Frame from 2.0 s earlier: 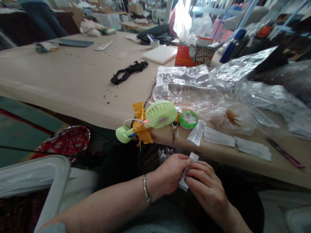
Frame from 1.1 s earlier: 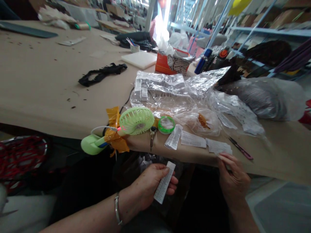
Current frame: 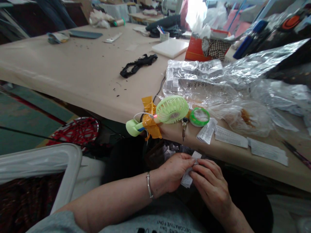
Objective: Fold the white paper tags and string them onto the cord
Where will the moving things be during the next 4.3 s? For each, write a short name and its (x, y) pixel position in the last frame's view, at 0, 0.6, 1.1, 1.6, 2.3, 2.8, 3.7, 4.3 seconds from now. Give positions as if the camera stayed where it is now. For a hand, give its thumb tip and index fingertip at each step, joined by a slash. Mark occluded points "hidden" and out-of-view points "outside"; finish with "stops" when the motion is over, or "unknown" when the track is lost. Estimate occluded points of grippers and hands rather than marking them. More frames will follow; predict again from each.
white paper tag: (190, 170) (193, 182) (190, 175) (188, 176) (187, 174) (182, 153) (183, 144) (182, 150)
left hand: (203, 162)/(200, 165) (207, 172)/(204, 186) (202, 165)/(200, 176) (201, 165)/(199, 175) (198, 163)/(198, 172) (183, 156)/(188, 158) (180, 142)/(183, 149) (179, 148)/(182, 151)
right hand: (196, 177)/(189, 176) (200, 174)/(196, 168) (201, 171)/(200, 157) (199, 171)/(196, 159) (198, 163)/(197, 163) (186, 152)/(187, 155) (185, 145)/(184, 146) (194, 154)/(193, 149)

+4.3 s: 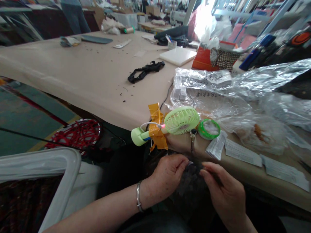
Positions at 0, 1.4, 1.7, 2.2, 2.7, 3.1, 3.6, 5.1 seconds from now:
white paper tag: hidden (203, 180) (204, 182) (203, 181) (202, 185) (201, 187) (199, 182) (200, 200)
white paper tag: hidden (244, 152) (238, 162) (206, 179) hidden hidden hidden hidden
left hand: (187, 162)/(190, 165) (210, 168)/(212, 173) (212, 169)/(215, 175) (214, 170)/(212, 176) (208, 173)/(210, 178) (210, 174)/(213, 180) (208, 175)/(206, 177) (218, 194)/(214, 203)
right hand: (204, 170)/(202, 165) (231, 165)/(231, 156) (236, 175)/(231, 173) (208, 195)/(200, 197) (257, 179)/(273, 168) (274, 187)/(272, 181) (203, 195)/(194, 194) (209, 190)/(203, 178)

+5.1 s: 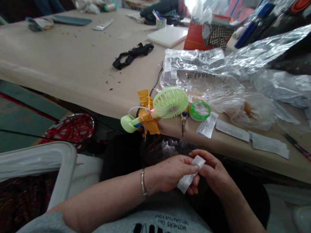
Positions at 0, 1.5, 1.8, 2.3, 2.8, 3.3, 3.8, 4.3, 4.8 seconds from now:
white paper tag: (190, 175) (186, 196) (184, 187) (183, 158) (181, 144) (182, 140) (182, 136) (169, 155) hidden
left hand: (205, 168)/(202, 176) (202, 190)/(199, 198) (198, 178)/(198, 187) (187, 163)/(189, 171) (179, 142)/(182, 148) (179, 138)/(182, 146) (179, 136)/(181, 145) (173, 145)/(177, 145) (172, 152)/(176, 156)
right hand: (199, 166)/(194, 157) (197, 184)/(191, 172) (194, 172)/(192, 168) (186, 156)/(188, 161) (184, 143)/(183, 148) (185, 140)/(185, 143) (185, 138)/(184, 140) (203, 135)/(199, 129) (217, 125)/(216, 124)

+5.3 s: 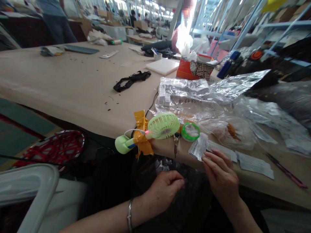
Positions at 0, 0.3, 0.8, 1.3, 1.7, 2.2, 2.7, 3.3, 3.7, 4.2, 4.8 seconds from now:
white paper tag: (200, 148) (198, 172) (201, 181) (192, 188) (193, 191) (191, 190) (193, 189) (190, 193) (191, 193) (185, 189) (188, 203)
white paper tag: hidden hidden (222, 150) (222, 150) (219, 168) (192, 191) (195, 189) hidden hidden hidden hidden
left hand: (183, 183)/(186, 188) (200, 167)/(203, 175) (201, 173)/(199, 177) (198, 187)/(198, 181) (201, 182)/(202, 187) (201, 181)/(202, 185) (204, 181)/(204, 183) (199, 183)/(200, 186) (198, 187)/(199, 187) (194, 179)/(192, 184) (199, 190)/(200, 199)
right hand: (205, 163)/(202, 159) (202, 188)/(195, 186) (214, 178)/(210, 170) (213, 165)/(215, 153) (220, 176)/(216, 174) (196, 195)/(191, 199) (199, 197)/(192, 197) (249, 178)/(246, 171) (203, 202)/(196, 202) (190, 201)/(182, 200) (194, 186)/(195, 186)

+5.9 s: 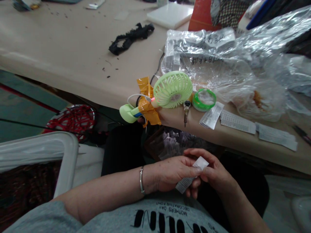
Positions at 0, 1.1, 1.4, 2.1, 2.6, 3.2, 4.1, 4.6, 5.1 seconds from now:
white paper tag: (191, 175) (187, 178) (184, 173) (182, 146) (183, 133) (183, 131) hidden hidden hidden
white paper tag: hidden hidden hidden hidden hidden hidden (210, 116) (216, 119) (200, 153)
left hand: (208, 171)/(205, 181) (201, 170)/(199, 181) (196, 165)/(197, 175) (187, 150)/(187, 159) (181, 133)/(183, 138) (180, 129)/(183, 136) (178, 139)/(182, 135) (194, 147)/(196, 151) (210, 140)/(210, 145)
right hand: (199, 171)/(191, 158) (200, 169)/(197, 157) (194, 159)/(194, 161) (186, 144)/(186, 149) (186, 133)/(186, 137) (188, 129)/(186, 132) (214, 133)/(213, 126) (221, 136)/(215, 131) (218, 148)/(219, 136)

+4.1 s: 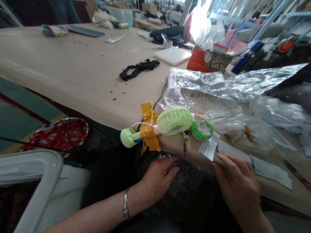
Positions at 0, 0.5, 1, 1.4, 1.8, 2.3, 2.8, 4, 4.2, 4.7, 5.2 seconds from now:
white paper tag: (210, 147) (215, 150) (201, 189) (194, 192) (198, 194) (197, 195) (192, 194) (188, 186) (188, 193) (187, 206) (188, 220)
white paper tag: hidden hidden (239, 155) (232, 164) (201, 190) (198, 196) hidden hidden hidden hidden hidden
left hand: (178, 169)/(182, 164) (195, 180)/(197, 185) (211, 173)/(211, 179) (203, 176)/(207, 181) (205, 180)/(206, 180) (205, 180)/(206, 183) (200, 176)/(203, 183) (198, 176)/(198, 182) (200, 181)/(201, 185) (201, 194)/(201, 204) (204, 211)/(203, 218)
right hand: (214, 166)/(213, 159) (222, 169)/(216, 163) (220, 183)/(220, 169) (232, 173)/(228, 168) (202, 202)/(196, 205) (205, 204)/(199, 199) (257, 184)/(258, 174) (190, 206)/(183, 202) (199, 198)/(199, 186) (198, 189)/(197, 188) (198, 204)/(192, 190)

